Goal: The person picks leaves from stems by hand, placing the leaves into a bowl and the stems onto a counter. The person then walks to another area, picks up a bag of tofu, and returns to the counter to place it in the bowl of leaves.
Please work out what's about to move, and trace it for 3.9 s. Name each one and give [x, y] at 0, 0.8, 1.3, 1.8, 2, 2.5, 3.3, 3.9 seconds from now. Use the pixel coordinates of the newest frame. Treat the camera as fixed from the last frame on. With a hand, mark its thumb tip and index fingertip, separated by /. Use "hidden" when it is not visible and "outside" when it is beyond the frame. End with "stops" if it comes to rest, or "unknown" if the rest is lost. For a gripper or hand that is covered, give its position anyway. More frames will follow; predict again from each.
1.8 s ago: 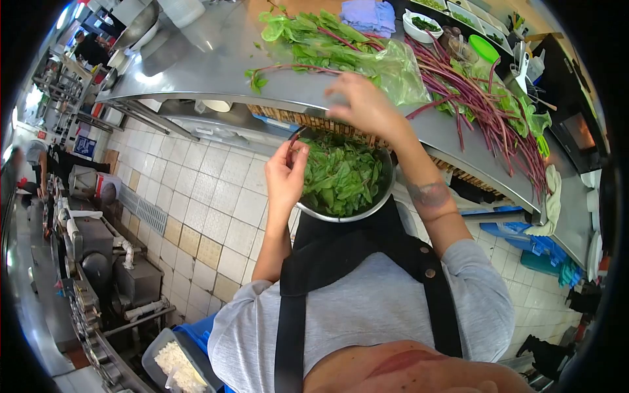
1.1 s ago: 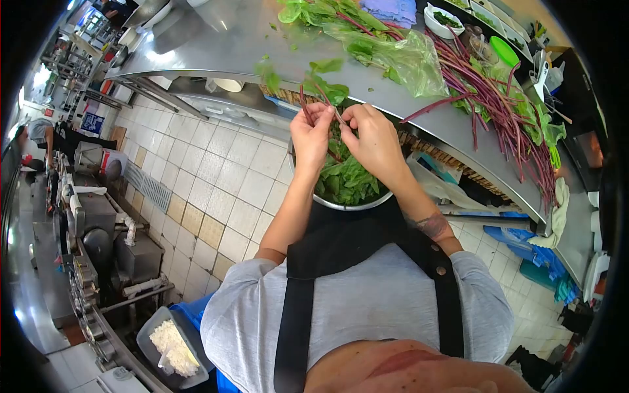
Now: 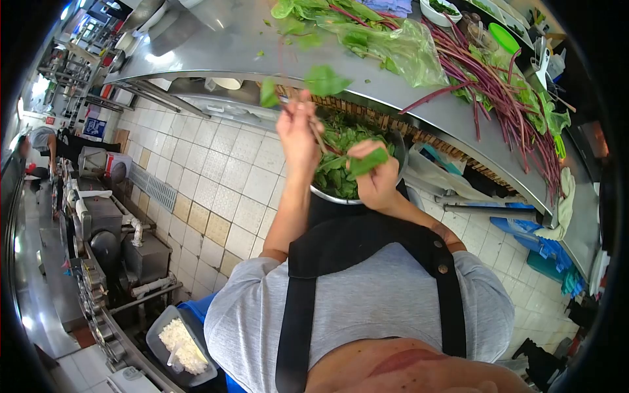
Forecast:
long purple spinach stem: [300, 103] [325, 100] [312, 102] [332, 101] [327, 101] [320, 99] [334, 124] [469, 54]
short purple stem piece: [287, 110] [312, 113] [297, 108] [310, 121] [313, 120] [305, 118] [308, 141] [431, 62]
handful of green leaves: [367, 162] [343, 152] [335, 201] [352, 126] [345, 136] [350, 135] [368, 97] hidden
left hand: [308, 102]/[313, 92] [320, 115]/[331, 133] [308, 105]/[311, 128] [320, 117]/[330, 139] [323, 114]/[329, 127] [317, 114]/[322, 129] [319, 140]/[317, 145] [439, 59]/[428, 43]
right hand: [349, 165]/[350, 157] [336, 154]/[340, 140] [326, 198]/[333, 186] [338, 123]/[342, 110] [337, 131]/[342, 117] [345, 138]/[344, 123] [356, 120]/[355, 114] [344, 178]/[338, 147]

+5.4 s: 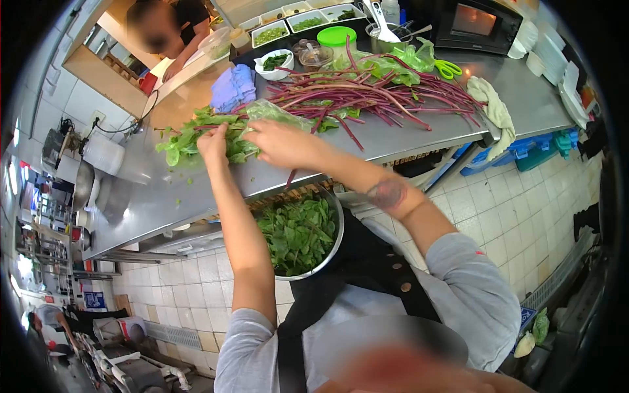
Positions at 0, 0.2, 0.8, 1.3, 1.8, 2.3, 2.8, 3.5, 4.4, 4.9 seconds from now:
metal bowl of green leaves: [295, 234] [295, 234] [295, 234] [295, 234] [295, 234] [295, 234] [284, 240] [170, 271] [140, 195] hidden
leafy purple spinach stem: [214, 127] [207, 121] [202, 145] [219, 132] [281, 75] [272, 92] hidden hidden hidden hidden
translucent green plastic bag: [280, 118] [278, 137] [267, 135] [268, 141] stops
left hand: [223, 122]/[222, 131] [195, 111]/[192, 119] [178, 131]/[180, 126] [199, 141]/[209, 139] [172, 146]/[190, 144] [213, 233]/[207, 236] [270, 277]/[274, 273] [168, 337]/[171, 332] [161, 238]/[188, 224] [371, 365]/[376, 356]
right hand: [256, 151]/[251, 139] [266, 146]/[270, 134] [255, 131]/[259, 120] [240, 141]/[251, 143] [307, 81]/[307, 88] [274, 93]/[276, 81] [254, 161]/[245, 140] [239, 144]/[246, 133] [175, 151]/[169, 153] unknown

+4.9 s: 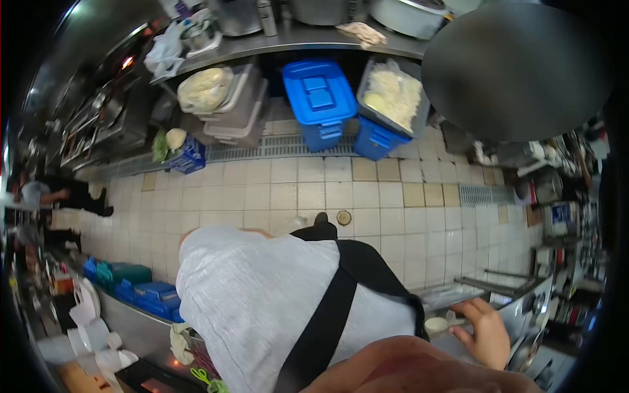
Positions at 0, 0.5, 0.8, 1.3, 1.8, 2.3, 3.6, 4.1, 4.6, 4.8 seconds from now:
clear bag of fried tofu: hidden hidden hidden hidden hidden hidden [157, 29] [115, 34] [171, 129] [228, 186]
left hand: [294, 232]/[291, 231] [246, 177]/[259, 184] [246, 178]/[249, 178] [216, 161]/[217, 169] [211, 147]/[213, 156] [225, 151]/[227, 161] [239, 145]/[241, 155] [252, 149]/[253, 158] [302, 162]/[306, 173] [355, 187]/[357, 197]
right hand: [452, 332]/[459, 312] [337, 91]/[321, 80] [185, 29]/[179, 28] [164, 43]/[166, 43] [167, 48]/[165, 46] [166, 45]/[161, 49] [154, 17]/[153, 17] [120, 20]/[114, 20] [148, 115]/[148, 131] [198, 176]/[207, 195]

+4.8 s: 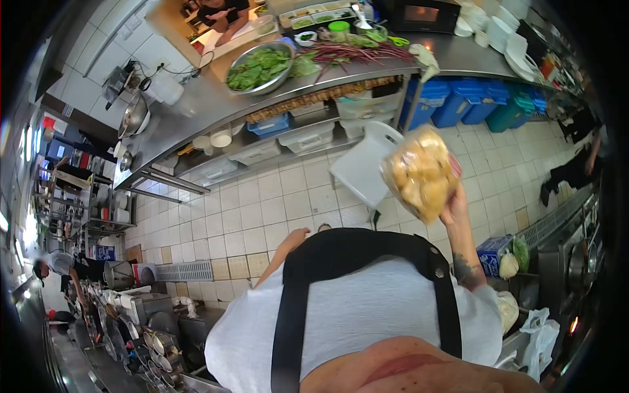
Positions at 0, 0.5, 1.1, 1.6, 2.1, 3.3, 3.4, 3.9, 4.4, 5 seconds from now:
clear bag of fried tofu: [422, 174] [264, 51] [252, 31] [254, 39] stops
left hand: [312, 238]/[309, 232] [249, 235]/[244, 233] [216, 101]/[209, 100] [222, 99]/[214, 98] [223, 100]/[214, 99] [225, 114]/[212, 107] [224, 112]/[212, 108] [224, 116]/[212, 114] [225, 117]/[213, 116] [217, 108]/[207, 111]
right hand: [453, 172]/[438, 160] [296, 47]/[293, 49] [263, 25]/[265, 25] [256, 17]/[261, 14] [306, 59]/[309, 66] [299, 78]/[301, 77] [299, 78]/[301, 76] [306, 79]/[305, 76] stops

